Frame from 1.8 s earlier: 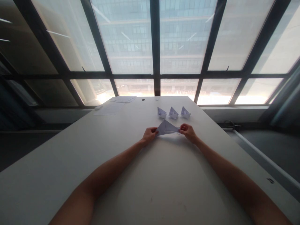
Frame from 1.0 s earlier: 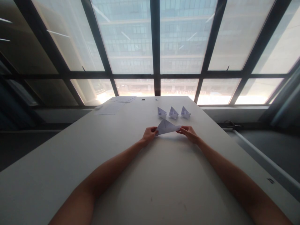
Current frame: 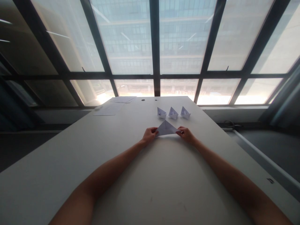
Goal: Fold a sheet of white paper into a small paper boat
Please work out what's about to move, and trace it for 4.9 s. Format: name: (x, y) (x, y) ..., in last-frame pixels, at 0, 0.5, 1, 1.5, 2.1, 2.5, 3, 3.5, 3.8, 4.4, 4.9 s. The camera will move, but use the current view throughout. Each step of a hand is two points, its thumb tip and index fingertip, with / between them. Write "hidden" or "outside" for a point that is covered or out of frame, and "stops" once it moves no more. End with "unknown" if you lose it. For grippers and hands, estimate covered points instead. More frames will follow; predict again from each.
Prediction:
white paper sheet being folded: (167, 129) (167, 128) (166, 127) (167, 128) (169, 134) (169, 137) (166, 145) (168, 142) (168, 142) (167, 143) (166, 144)
left hand: (162, 131)/(161, 130) (162, 131)/(162, 130) (162, 131)/(161, 129) (161, 130)/(161, 130) (165, 138)/(165, 129) (163, 140)/(169, 136) (166, 142)/(170, 138) (166, 144)/(170, 137) (167, 146)/(171, 137) (165, 142)/(169, 135) (165, 142)/(170, 135)
right hand: (176, 132)/(176, 135) (178, 128)/(179, 125) (177, 128)/(177, 126) (178, 128)/(177, 129) (180, 128)/(179, 127) (179, 131)/(178, 130) (167, 139)/(166, 136) (174, 134)/(174, 129) (173, 135)/(173, 128) (162, 150)/(166, 134) (164, 141)/(166, 133)

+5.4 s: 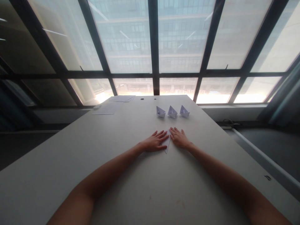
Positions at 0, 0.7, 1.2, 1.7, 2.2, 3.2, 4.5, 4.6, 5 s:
white paper sheet being folded: (167, 141) (167, 140) (166, 139) (166, 140) (166, 141) (166, 139) (165, 134) stops
left hand: (167, 148)/(170, 136) (169, 152)/(172, 137) (165, 141)/(166, 133) (166, 142)/(170, 135) (166, 143)/(170, 137) (166, 141)/(169, 132) (165, 140)/(162, 131) stops
right hand: (170, 135)/(169, 129) (172, 134)/(172, 128) (172, 134)/(170, 130) (170, 134)/(169, 129) (169, 134)/(169, 129) (171, 134)/(174, 128) (173, 133)/(173, 134) (173, 134)/(172, 134) (168, 138)/(167, 135)

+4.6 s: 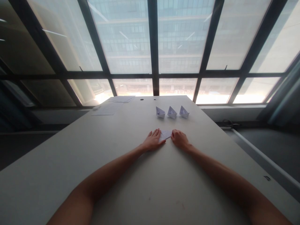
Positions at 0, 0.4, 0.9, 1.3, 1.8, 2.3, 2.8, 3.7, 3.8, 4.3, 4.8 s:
left hand: (166, 140)/(161, 131) (165, 139)/(160, 130) (166, 140)/(161, 133) (165, 140)/(161, 133) (158, 135)/(160, 128) (158, 133)/(160, 126) (158, 136)/(165, 133) (166, 141)/(169, 137) (166, 140)/(168, 138) (167, 143)/(165, 132) (166, 144)/(165, 132)
right hand: (172, 134)/(172, 135) (168, 139)/(167, 136) (167, 139)/(165, 136) (166, 139)/(166, 136) (171, 134)/(171, 125) (171, 133)/(168, 133) (171, 137)/(162, 134) (171, 136)/(168, 131) (169, 137)/(166, 132) stops

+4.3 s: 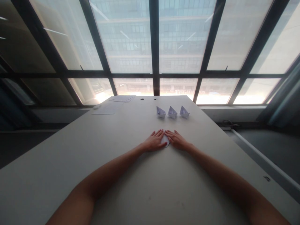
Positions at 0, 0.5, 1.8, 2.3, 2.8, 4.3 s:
left hand: (167, 143)/(165, 132) (167, 143)/(165, 132) (159, 134)/(162, 131) (167, 144)/(168, 134) (165, 140)/(168, 136) (164, 139)/(167, 134)
right hand: (168, 138)/(163, 132) (169, 137)/(165, 132) (172, 134)/(172, 129) (173, 134)/(170, 134) (174, 134)/(171, 134) (171, 136)/(166, 134)

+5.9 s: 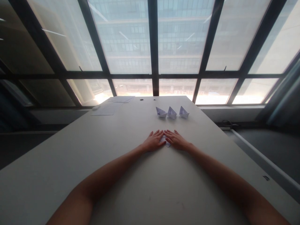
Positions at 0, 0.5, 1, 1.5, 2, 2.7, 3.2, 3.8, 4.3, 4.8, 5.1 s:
white paper sheet being folded: (165, 139) (166, 138) (167, 139) (166, 137) (165, 131) (162, 136) stops
left hand: (166, 142)/(165, 132) (167, 142)/(167, 133) (167, 144)/(166, 132) (166, 141)/(166, 133) (161, 132)/(164, 130) (159, 137)/(164, 131) (165, 140)/(164, 137) (162, 137)/(165, 135) stops
right hand: (166, 139)/(163, 132) (166, 141)/(164, 132) (167, 146)/(164, 132) (167, 142)/(165, 132) (171, 132)/(166, 131) (167, 141)/(161, 136) (166, 141)/(162, 139) (168, 137)/(165, 130) (167, 136)/(166, 137) (169, 135)/(164, 133) (171, 134)/(164, 130)

